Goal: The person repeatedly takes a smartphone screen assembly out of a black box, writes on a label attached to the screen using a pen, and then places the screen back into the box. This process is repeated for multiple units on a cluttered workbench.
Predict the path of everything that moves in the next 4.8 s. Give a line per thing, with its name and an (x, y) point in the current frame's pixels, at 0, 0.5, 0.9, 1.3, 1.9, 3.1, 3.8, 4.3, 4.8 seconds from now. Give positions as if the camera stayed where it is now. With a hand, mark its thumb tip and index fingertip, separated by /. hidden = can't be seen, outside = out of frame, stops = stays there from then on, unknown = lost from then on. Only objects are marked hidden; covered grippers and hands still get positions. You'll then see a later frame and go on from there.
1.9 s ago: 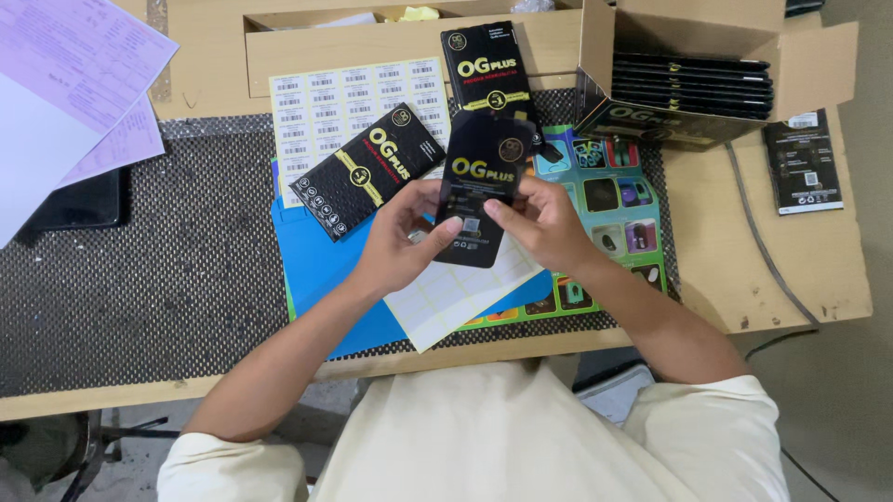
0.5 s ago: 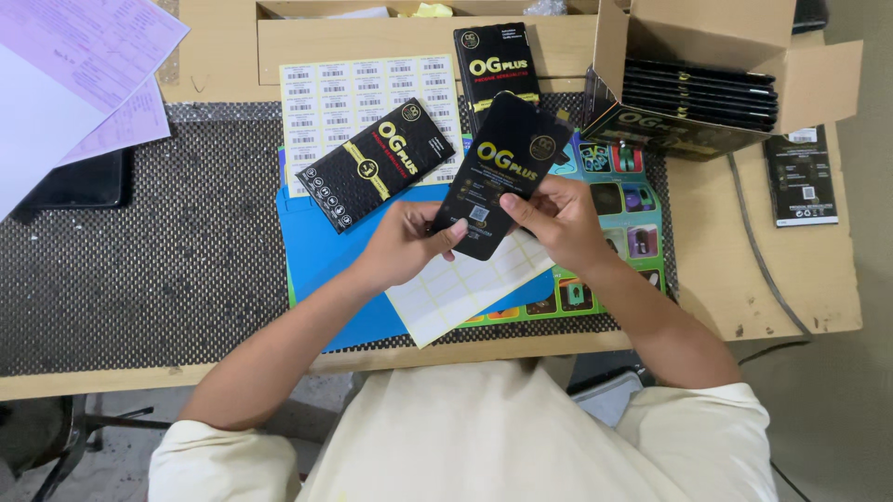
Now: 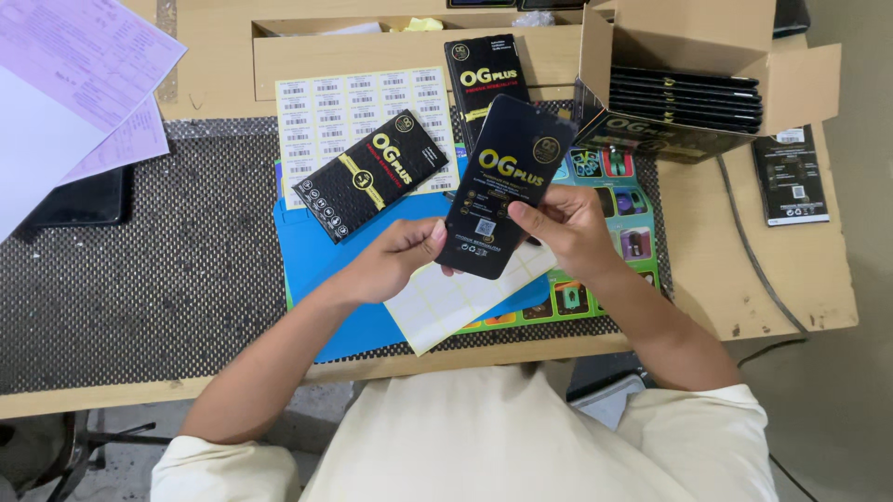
phone screen assembly with orange flex cable: (504, 187) (494, 189) (499, 178) (489, 185) (464, 153) (458, 160) (469, 166) (460, 157) (461, 157)
left hand: (447, 227)/(465, 262) (447, 221)/(458, 251) (481, 254)/(466, 216) (482, 243)/(480, 236) (453, 213)/(475, 207) (450, 226)/(472, 212) (449, 232)/(472, 214) (442, 219)/(463, 201) (446, 217)/(454, 194)
right hand: (512, 207)/(505, 207) (501, 208)/(494, 210) (503, 202)/(497, 207) (501, 201)/(498, 210) (458, 230)/(464, 208) (502, 206)/(470, 242) (494, 210)/(494, 247) (486, 216)/(471, 226) (470, 218)/(462, 214)

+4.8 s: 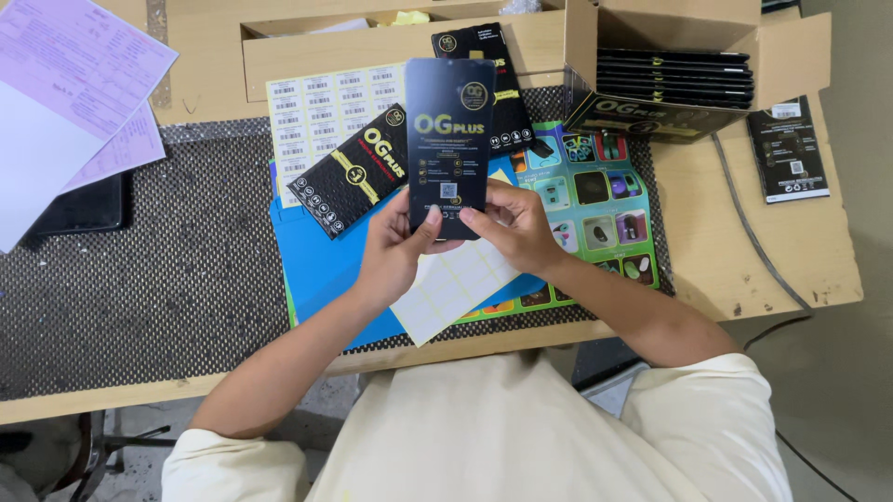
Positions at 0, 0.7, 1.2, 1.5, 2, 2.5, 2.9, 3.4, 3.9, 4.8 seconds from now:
phone screen assembly with orange flex cable: (449, 148) (460, 149) (469, 163) (498, 210) (474, 189) (472, 122) (473, 121) (467, 133) (489, 117) (528, 83)
left hand: (437, 208)/(445, 184) (427, 206)/(440, 169) (426, 208)/(449, 183) (457, 233)/(488, 224) (447, 211)/(465, 200) (476, 249)/(476, 220) (452, 230)/(477, 217) (465, 240)/(474, 225) (466, 233)/(475, 223) (491, 286)/(493, 279)
right hand: (462, 208)/(453, 205) (476, 192)/(463, 196) (539, 159)/(491, 135) (509, 210)/(473, 170) (485, 186)/(479, 186) (496, 199)/(481, 180) (493, 193)/(479, 184) (489, 202)/(472, 192) (502, 184)/(491, 186) (539, 137)/(528, 120)

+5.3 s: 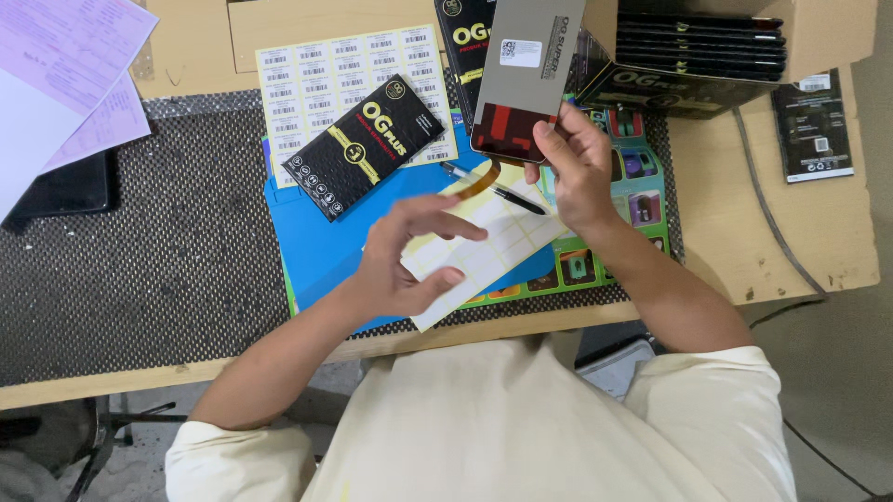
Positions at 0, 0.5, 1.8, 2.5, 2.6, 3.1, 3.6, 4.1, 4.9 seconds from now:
phone screen assembly with orange flex cable: (527, 67) (427, 136) (361, 104) (364, 108) (363, 108) (364, 110) (362, 112) (368, 111) (395, 129)
left hand: (467, 278)/(454, 197) (414, 165)/(424, 148) (354, 141)/(363, 126) (354, 141)/(366, 125) (354, 139)/(365, 125) (354, 145)/(366, 124) (354, 143)/(364, 123) (359, 144)/(371, 131) (390, 156)/(399, 146)
right hand: (538, 123)/(522, 114) (451, 212)/(440, 194) (429, 227)/(424, 216) (431, 230)/(425, 220) (431, 230)/(424, 219) (429, 227)/(444, 227) (433, 228)/(444, 225) (425, 251)/(427, 247) (503, 150)/(515, 151)

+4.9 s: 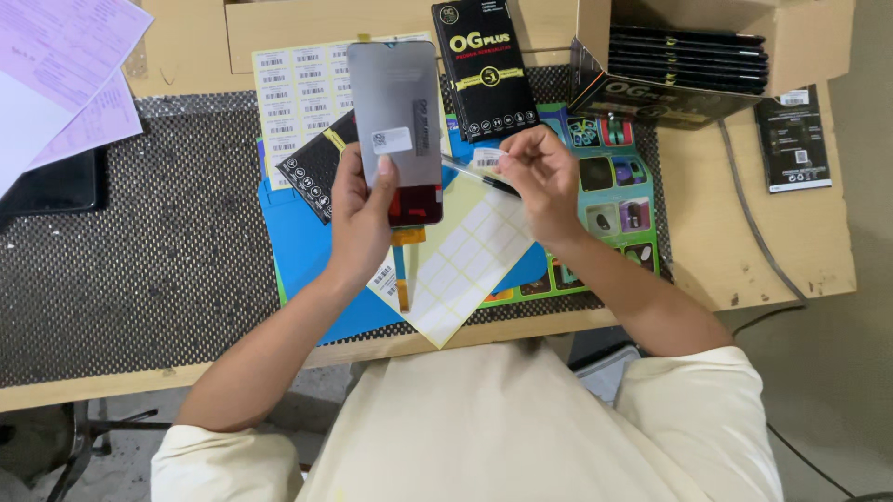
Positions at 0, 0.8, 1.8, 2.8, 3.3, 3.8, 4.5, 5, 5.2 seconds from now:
phone screen assembly with orange flex cable: (396, 134) (469, 184) (442, 217) (439, 194) (448, 197) (452, 200) stops
black and clear pen: (484, 177) hidden hidden (544, 111) (545, 180) (526, 192) (519, 183) stops
small white barcode sticker: (488, 158) (467, 173) (424, 203) (418, 188) (433, 196) (440, 199) stops
left hand: (390, 161)/(400, 151) (449, 215)/(463, 218) (441, 190)/(449, 183) (450, 198)/(439, 173) (462, 212)/(455, 183) (468, 218)/(463, 187) stops
right hand: (501, 157)/(512, 158) (483, 174)/(487, 163) (463, 202)/(468, 159) (523, 145)/(555, 160) (480, 166)/(503, 174) (456, 180)/(478, 191) (451, 170)/(476, 188) stops

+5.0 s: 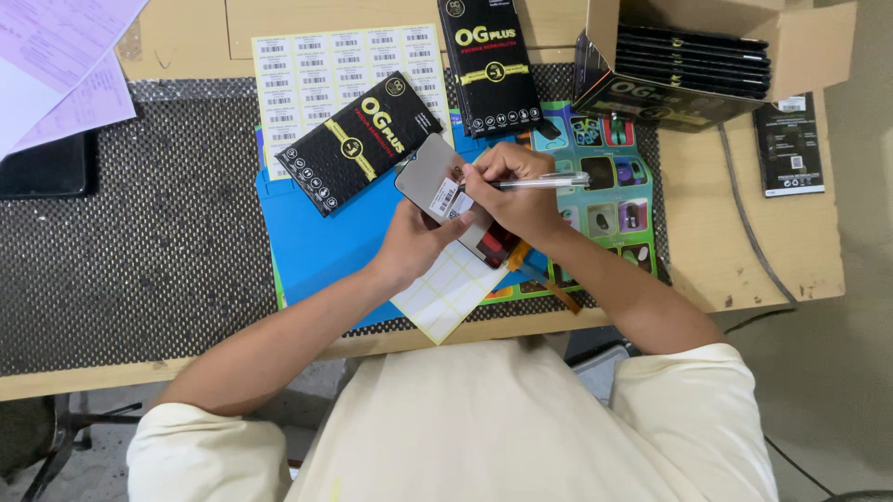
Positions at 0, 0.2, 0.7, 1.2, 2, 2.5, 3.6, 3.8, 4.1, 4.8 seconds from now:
phone screen assembly with orange flex cable: (458, 199) (458, 199) (459, 200) (463, 198) (495, 197) (563, 80) hidden hidden hidden hidden
black OG Plus screen box: (359, 144) (359, 144) (359, 144) (359, 144) (359, 144) (405, 104) (433, 157) (461, 174) (484, 180) (705, 14)
black and clear pen: (529, 183) (528, 184) (528, 186) (571, 153) (522, 175) (494, 187) stops
small white barcode sticker: (445, 197) (445, 197) (445, 197) (445, 186) (483, 172) (590, 60) hidden hidden hidden hidden
left hand: (472, 216)/(466, 192) (473, 215)/(468, 190) (471, 215)/(465, 189) (465, 206)/(447, 164) (458, 195)/(456, 140) (428, 155)/(357, 53) (456, 184)/(436, 122) (470, 204)/(471, 151) (482, 201)/(514, 184) (470, 206)/(462, 163)
right hand: (463, 166)/(484, 185) (462, 168)/(484, 184) (464, 165)/(486, 186) (509, 141)/(526, 166) (512, 160)/(508, 100) (616, 98)/(667, 60) (499, 167)/(497, 136) (503, 177)/(534, 111) (517, 173)/(506, 151) (770, 25)/(764, 22)

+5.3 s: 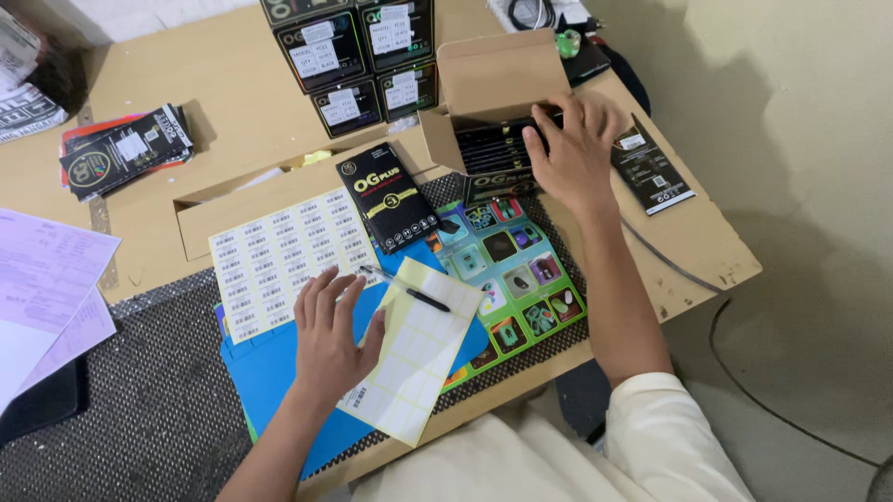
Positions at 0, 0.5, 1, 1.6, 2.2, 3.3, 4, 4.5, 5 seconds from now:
black OG Plus screen box: (388, 197) (388, 197) (388, 197) (385, 196) (364, 207) (352, 295) (286, 286) stops
phone screen assembly with orange flex cable: hidden hidden hidden hidden hidden (411, 247) (418, 299) (347, 263) (377, 222)
left hand: (384, 313)/(366, 281) (381, 310)/(367, 280) (380, 308)/(372, 287) (376, 308)/(369, 291) (356, 297)/(324, 257) (372, 312)/(343, 272) (387, 329)/(384, 284) (372, 325)/(315, 269) (388, 323)/(396, 321)
right hand: (529, 128)/(535, 112) (500, 143)/(510, 136) (486, 154)/(486, 131) (405, 237)/(421, 192) (418, 242)/(413, 244) (426, 240)/(412, 242) (424, 257)/(434, 281) (394, 314)/(400, 314) (403, 293)/(394, 284)

